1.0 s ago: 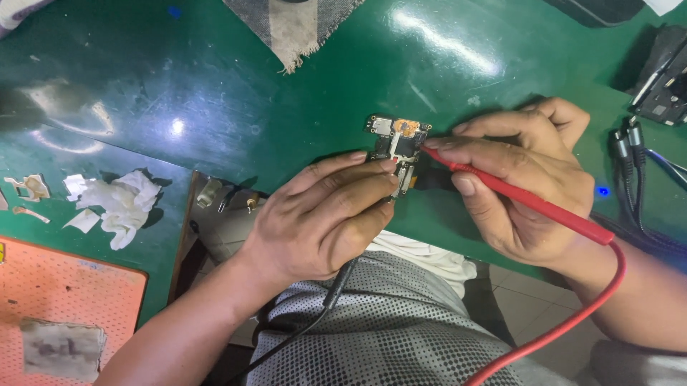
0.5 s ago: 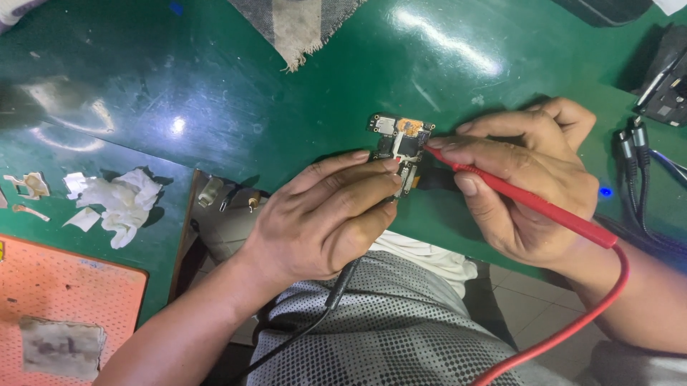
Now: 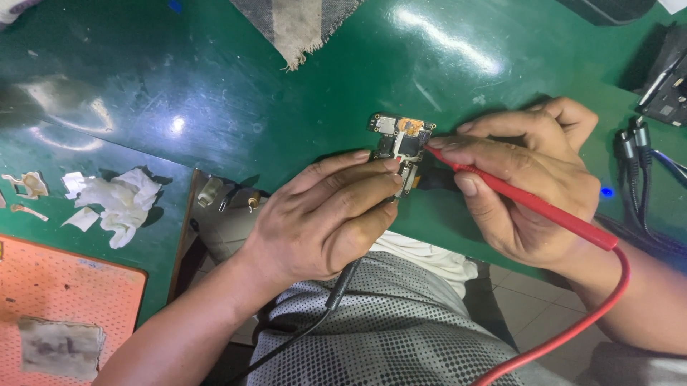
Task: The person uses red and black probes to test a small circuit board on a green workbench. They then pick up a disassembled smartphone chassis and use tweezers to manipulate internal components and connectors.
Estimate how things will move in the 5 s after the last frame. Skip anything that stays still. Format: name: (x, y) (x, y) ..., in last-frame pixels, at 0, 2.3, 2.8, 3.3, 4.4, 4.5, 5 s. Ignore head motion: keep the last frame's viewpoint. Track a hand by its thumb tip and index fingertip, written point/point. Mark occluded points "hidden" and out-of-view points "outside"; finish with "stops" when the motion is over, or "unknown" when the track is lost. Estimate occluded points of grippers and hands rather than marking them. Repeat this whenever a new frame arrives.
red multimeter probe: (524, 198) hidden hidden (447, 83) outside outside hidden
black multimeter probe: (346, 276) (356, 262) (358, 262) (360, 261) outside outside hidden
multi-head USB cable with blue LED: (640, 188) (640, 188) (640, 188) (640, 188) (640, 188) (640, 188) outside
left hand: (388, 203)/(393, 204) (375, 250)/(383, 244) (377, 248)/(386, 243) (379, 248)/(388, 243) outside outside (252, 337)/(217, 324)

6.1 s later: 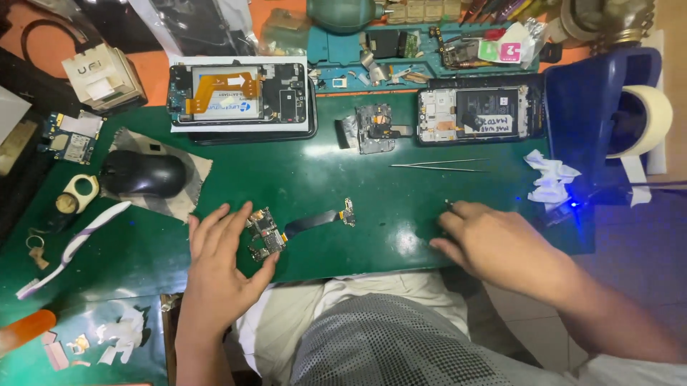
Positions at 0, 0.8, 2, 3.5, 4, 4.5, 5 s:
small circuit board with black flex cable: (265, 234) (288, 237) (286, 276) (296, 251) (306, 251) (299, 232) (301, 251)
multi-head USB cable with blue LED: (545, 218) (516, 228) stops
smartphone chassis with handwritten label: (474, 114) (476, 110) (332, 228) stops
left hand: (275, 257)/(250, 208) (290, 265)/(260, 226) (264, 292)/(245, 285) (286, 266)/(295, 274) (295, 266)/(306, 270) (283, 250)/(305, 250) (282, 259)/(296, 256)
right hand: (430, 241)/(447, 230) (491, 154)/(494, 84) (345, 247)/(323, 188) (378, 253)/(376, 234) (384, 254)/(386, 243) (381, 229)/(378, 221) (402, 228)/(402, 223)

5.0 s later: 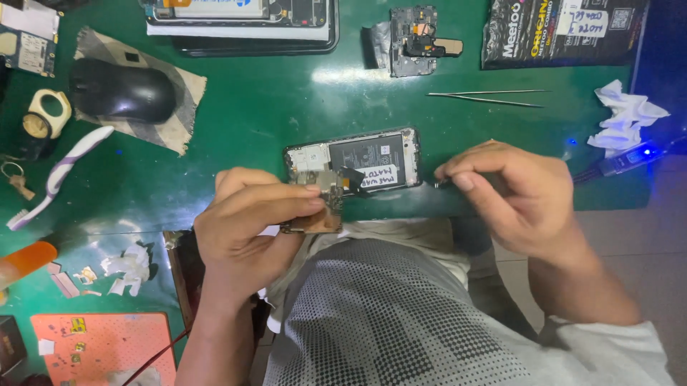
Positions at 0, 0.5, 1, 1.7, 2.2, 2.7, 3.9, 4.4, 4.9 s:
small circuit board with black flex cable: (320, 198) (254, 193) (263, 171) (264, 128) (270, 126) (271, 127) (271, 127) (328, 184) (312, 178)
left hand: (300, 209)/(318, 209) (255, 213)/(205, 167) (253, 193)/(213, 157) (265, 145)/(224, 102) (271, 145)/(232, 100) (273, 145)/(234, 100) (276, 145)/(231, 105) (315, 198)/(325, 203) (315, 204)/(320, 204)
right hand: (450, 179)/(448, 172) (413, 159)/(391, 137) (418, 155)/(405, 119) (425, 134)/(429, 108) (430, 135)/(432, 109) (429, 138)/(430, 111) (421, 120)/(424, 95) (434, 187)/(436, 183) (409, 178)/(410, 173)

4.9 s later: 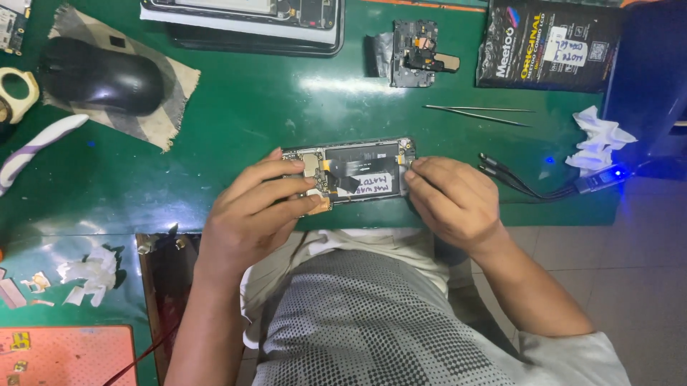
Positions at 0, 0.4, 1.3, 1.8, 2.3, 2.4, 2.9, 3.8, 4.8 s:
small circuit board with black flex cable: (311, 177) (309, 176) (322, 179) (328, 177) (336, 177) (337, 176) (331, 175) (316, 179) (315, 164)
left hand: (314, 205)/(319, 204) (314, 204)/(320, 202) (328, 215)/(336, 206) (332, 215)/(343, 205) (340, 216)/(348, 205) (341, 216)/(348, 205) (334, 220)/(342, 207) (316, 207)/(326, 204) (310, 186)/(309, 192)
right hand: (409, 182)/(410, 177) (406, 184)/(407, 178) (407, 170)/(414, 160) (409, 169)/(412, 161) (407, 171)/(401, 156) (407, 172)/(403, 155) (408, 171)/(406, 152) (402, 175)/(399, 160) (344, 202)/(324, 181)

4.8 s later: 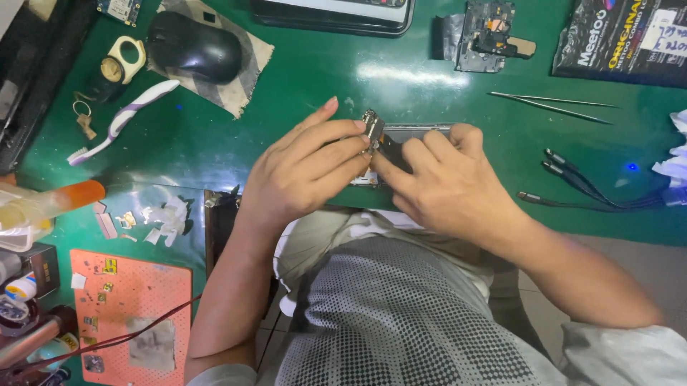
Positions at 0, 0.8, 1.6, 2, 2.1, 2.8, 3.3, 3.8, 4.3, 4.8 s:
small circuit board with black flex cable: (371, 131) (373, 122) (364, 128) (356, 143) (357, 143) (370, 128) (367, 128) (362, 128) stops
left hand: (365, 152)/(363, 158) (372, 143)/(367, 147) (362, 145)/(359, 152) (354, 153)/(352, 161) (353, 153)/(351, 162) (362, 123)/(355, 145) (361, 123)/(356, 145) (358, 125)/(348, 149) (364, 124)/(351, 147) (356, 121)/(347, 148)
right hand: (393, 178)/(376, 154) (387, 201)/(369, 171) (388, 198)/(382, 175) (374, 234)/(404, 232) (365, 241)/(394, 238) (379, 204)/(356, 170) (361, 190)/(364, 176) (375, 192)/(373, 179) (380, 187)/(358, 177) (376, 186)/(370, 177)

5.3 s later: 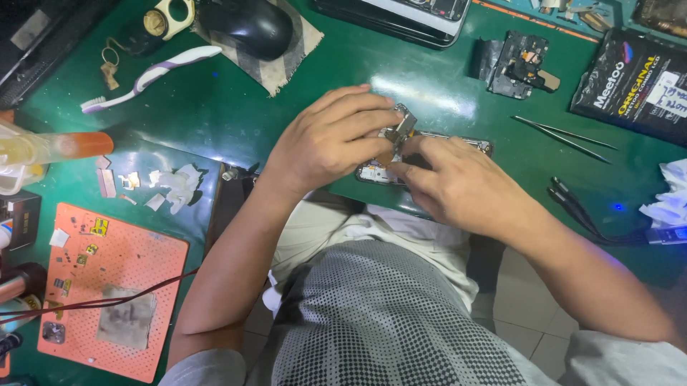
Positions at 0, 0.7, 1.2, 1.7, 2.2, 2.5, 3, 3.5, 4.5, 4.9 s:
small circuit board with black flex cable: (397, 131) (387, 145) (389, 143) (388, 148) (386, 151) (379, 156) (382, 156) (383, 156) (393, 148) (395, 148)
left hand: (396, 135)/(383, 147) (376, 167)/(386, 152) (387, 171)/(393, 150) (395, 171)/(398, 142) (393, 174)/(399, 140) (390, 179)/(394, 141) (393, 177)/(396, 139) (392, 177)/(396, 139) (400, 176)/(398, 149) (399, 173)/(400, 149)
right hand: (405, 184)/(392, 165) (406, 186)/(407, 174) (418, 184)/(420, 176) (423, 181)/(425, 171) (440, 179)/(428, 175) (430, 173)/(414, 168) (405, 181)/(401, 169) (410, 166)/(420, 175) (512, 179)/(516, 183) (503, 172)/(507, 173)

